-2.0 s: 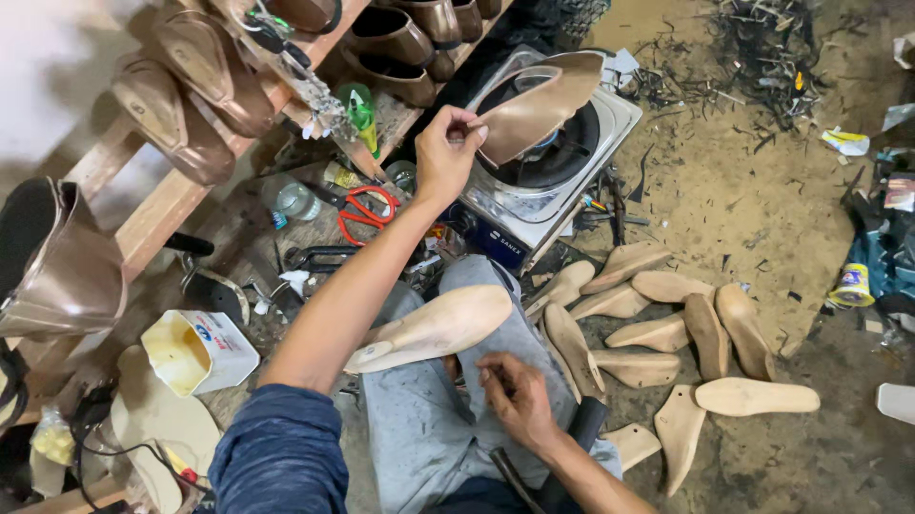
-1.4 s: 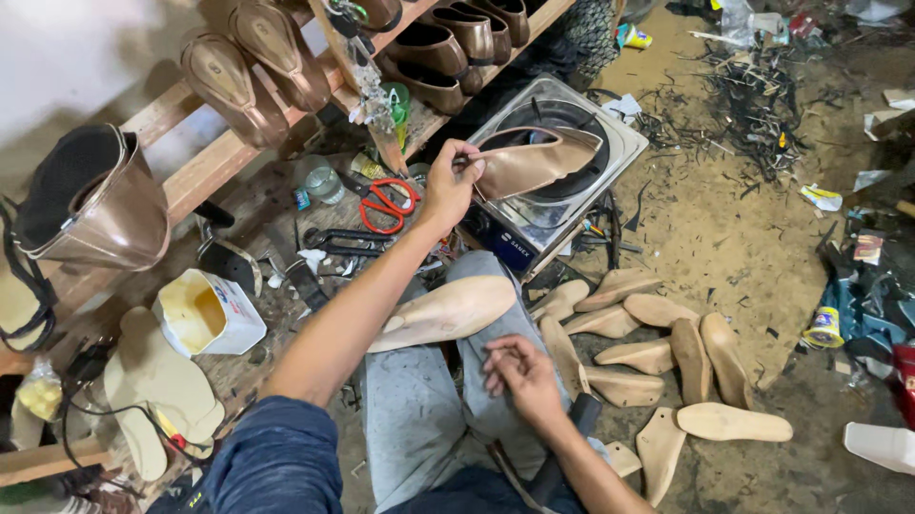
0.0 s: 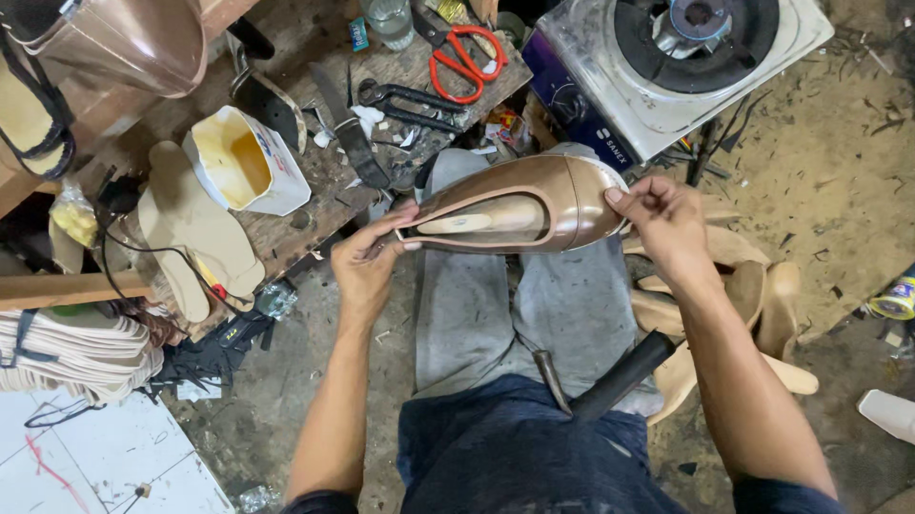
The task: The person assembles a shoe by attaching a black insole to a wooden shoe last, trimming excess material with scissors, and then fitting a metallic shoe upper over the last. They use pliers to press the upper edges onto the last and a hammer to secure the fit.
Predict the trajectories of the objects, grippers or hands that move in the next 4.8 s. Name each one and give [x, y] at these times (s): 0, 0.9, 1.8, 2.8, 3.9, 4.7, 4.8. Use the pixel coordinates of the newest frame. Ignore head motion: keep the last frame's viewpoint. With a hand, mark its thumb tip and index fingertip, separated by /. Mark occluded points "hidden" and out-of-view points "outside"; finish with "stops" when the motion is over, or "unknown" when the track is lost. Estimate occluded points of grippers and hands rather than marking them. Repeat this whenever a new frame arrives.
metallic bronze shoe upper: [536, 203] [549, 222] [556, 228] [555, 238] [496, 255] [364, 213] [363, 216]
wooden shoe last with insole: [500, 216] [517, 225] [551, 241] [526, 248] [486, 240] [368, 217] [367, 220]
left hand: [412, 240]/[408, 213] [430, 254]/[423, 218] [471, 277]/[466, 236] [441, 275]/[441, 247] [594, 285]/[609, 229] [328, 200]/[302, 173] [327, 208]/[302, 183]
right hand: [613, 192]/[622, 202] [647, 206]/[647, 211] [654, 218]/[654, 220] [643, 225]/[650, 229] [641, 242]/[632, 245] [408, 127]/[408, 108] [407, 119]/[407, 103]

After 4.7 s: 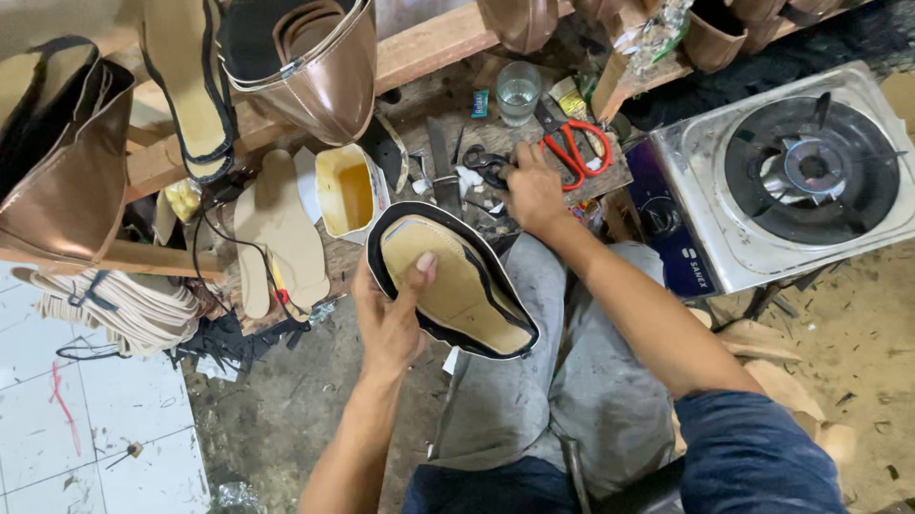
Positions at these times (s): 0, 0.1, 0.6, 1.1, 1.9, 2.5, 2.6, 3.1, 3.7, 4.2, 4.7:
metallic bronze shoe upper: [452, 281] [449, 282] [492, 288] [673, 288] [687, 425] [701, 352] [694, 323] [702, 300] [700, 347] [685, 287] [676, 273]
wooden shoe last with insole: [452, 283] [449, 284] [491, 290] [670, 287] [654, 362] [695, 361] [686, 329] [686, 308] [685, 353] [666, 298] [656, 288]
black pincer pliers: [490, 166] [491, 166] [683, 237] [731, 360] outside [790, 410] [769, 371] [753, 340] [773, 388] [704, 317] [689, 303]
left hand: [424, 262]/[406, 228] [420, 267]/[402, 237] [490, 275]/[476, 222] [680, 282]/[692, 222] [700, 436]/[766, 426] [708, 367]/[765, 333] [703, 332]/[754, 292] [694, 308]/[754, 268] [698, 348]/[762, 325] [679, 297]/[728, 260] [669, 279]/[711, 248]
right hand: [498, 194]/[504, 178] [500, 187]/[504, 173] [685, 256]/[658, 211] outside outside [768, 444]/[791, 422] [740, 404]/[767, 387] [732, 389]/[741, 364] [759, 443]/[765, 416] [679, 343]/[705, 342] [661, 319]/[689, 322]

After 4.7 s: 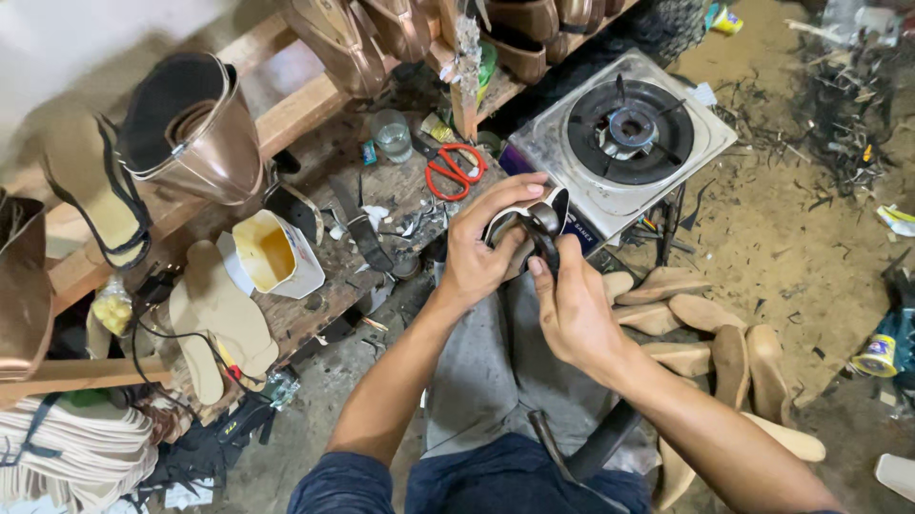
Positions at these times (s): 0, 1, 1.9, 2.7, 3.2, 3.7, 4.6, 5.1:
metallic bronze shoe upper: [523, 218] [505, 257] [513, 337] [514, 333] [513, 336] [503, 329] [499, 272] [540, 375]
wooden shoe last with insole: [515, 234] [503, 261] [512, 337] [513, 333] [512, 339] [502, 329] [495, 257] [543, 420]
black pincer pliers: [543, 238] [537, 346] [519, 272] [539, 264] [523, 283] [530, 454] [530, 454] hidden
left hand: [524, 226]/[534, 190] [497, 233]/[505, 194] [521, 299]/[517, 255] [520, 299]/[520, 261] [522, 298]/[521, 255] [496, 296]/[491, 252] [461, 243]/[471, 231] [522, 404]/[506, 336]
right hand: [532, 259]/[552, 253] [540, 342]/[545, 329] [534, 296]/[544, 281] [550, 302]/[552, 290] [538, 313]/[549, 304] [603, 350]/[600, 330] [596, 337]/[580, 303] [586, 360]/[575, 339]

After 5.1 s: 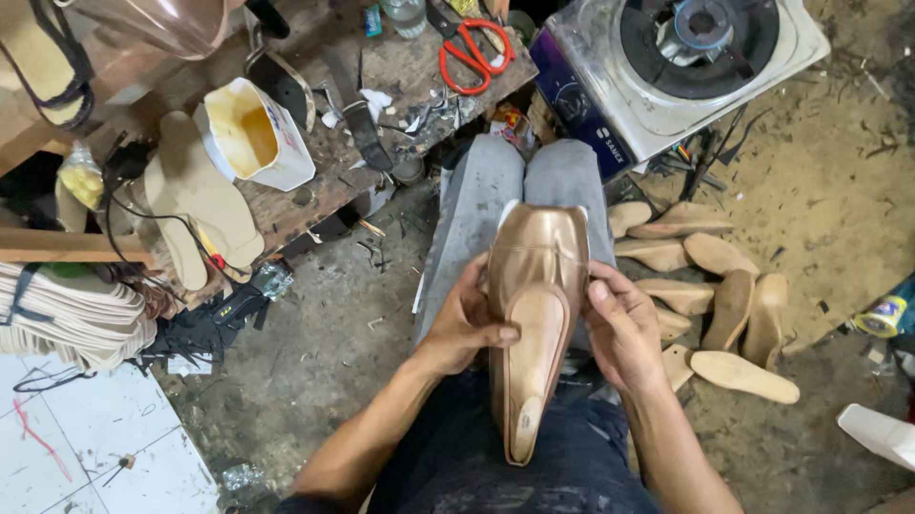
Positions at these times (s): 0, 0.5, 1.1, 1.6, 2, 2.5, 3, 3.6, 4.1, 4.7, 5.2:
metallic bronze shoe upper: [538, 300] [537, 332] [525, 292] [524, 179] [503, 192] [509, 199] [527, 176] [526, 172] [525, 169] [529, 150] [535, 188]
wooden shoe last with insole: [533, 346] [528, 389] [536, 337] [517, 178] [475, 168] [479, 172] [488, 157] [518, 179] [529, 178] [525, 162] [530, 162]
black pincer pliers: hidden hidden hidden [507, 340] [579, 249] [580, 235] [577, 204] [595, 199] [615, 207] [589, 244] [518, 264]
left hand: [514, 328]/[507, 254] [488, 304]/[485, 314] [513, 292]/[535, 237] [546, 193]/[543, 139] [539, 206]/[550, 167] [533, 218]/[553, 176] [545, 189]/[565, 143] [556, 188]/[578, 132] [557, 184]/[578, 133] [483, 170]/[450, 121] [468, 224]/[471, 189]
right hand: [591, 289]/[582, 267] [592, 320]/[598, 314] [565, 286]/[556, 267] [516, 342]/[524, 331] [562, 279]/[560, 263] [570, 267]/[583, 250] [567, 233]/[582, 223] [581, 218]/[591, 222] [583, 195]/[583, 188] [570, 235]/[566, 243] [511, 282]/[505, 271]

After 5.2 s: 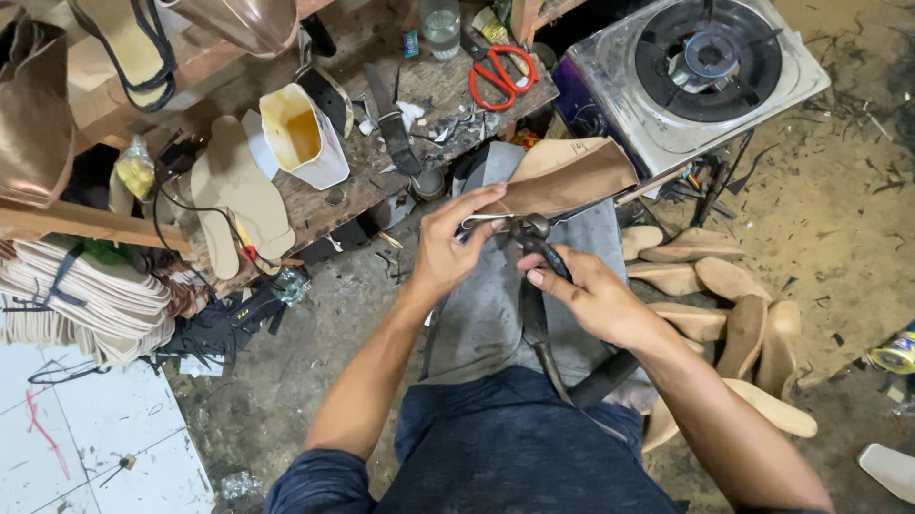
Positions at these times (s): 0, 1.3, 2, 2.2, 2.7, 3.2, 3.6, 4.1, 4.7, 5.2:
metallic bronze shoe upper: [558, 190] [549, 175] [548, 173] [548, 169] [552, 245] [526, 183] [558, 179] [786, 23] [787, 15] [778, 37]
wooden shoe last with insole: [555, 166] [549, 171] [548, 174] [548, 172] [559, 209] [532, 222] [567, 222] [804, 34] [796, 11] [815, 7]
black pincer pliers: [540, 257] [508, 229] [528, 264] [498, 231] [498, 347] stops
left hand: [493, 223]/[499, 188] [486, 199]/[499, 168] [494, 224]/[498, 166] [488, 218]/[497, 162] [468, 236]/[468, 191] [511, 233]/[515, 205] [538, 232]/[540, 199] [516, 247]/[531, 227] stops
right hand: [532, 277]/[526, 270] [502, 248]/[519, 235] [511, 256]/[524, 239] [494, 263]/[509, 250] [619, 218]/[614, 212] [528, 292]/[566, 243] [552, 279]/[591, 239] [806, 84]/[819, 35] [812, 20]/[820, 3] [811, 14]/outside

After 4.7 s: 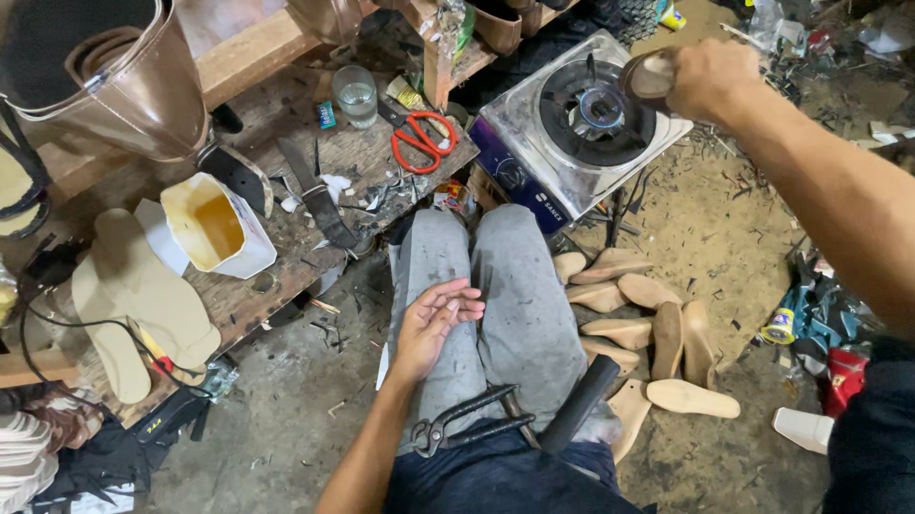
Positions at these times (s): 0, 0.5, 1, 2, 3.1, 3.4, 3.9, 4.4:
metallic bronze shoe upper: [650, 79] [647, 97] [591, 172] [539, 241] [562, 237] stops
wooden shoe last with insole: [656, 76] [671, 73] [620, 166] [530, 249] stops
black pincer pliers: [466, 421] [466, 421] [466, 421] [511, 376] [635, 215] [640, 220] [627, 279] [600, 272]
left hand: [453, 304]/[465, 282] [457, 303]/[467, 279] [476, 257]/[481, 232] [557, 219]/[555, 177] [564, 240]/[567, 203] [559, 238]/[564, 201] [557, 253]/[568, 214] [552, 262]/[569, 207]
right hand: [670, 83]/[672, 69] [669, 80]/[675, 66] [645, 193]/[626, 179] [510, 381]/[503, 367] [583, 236]/[603, 224] [597, 246]/[615, 246] [611, 294]/[596, 299] [581, 276]/[570, 295]

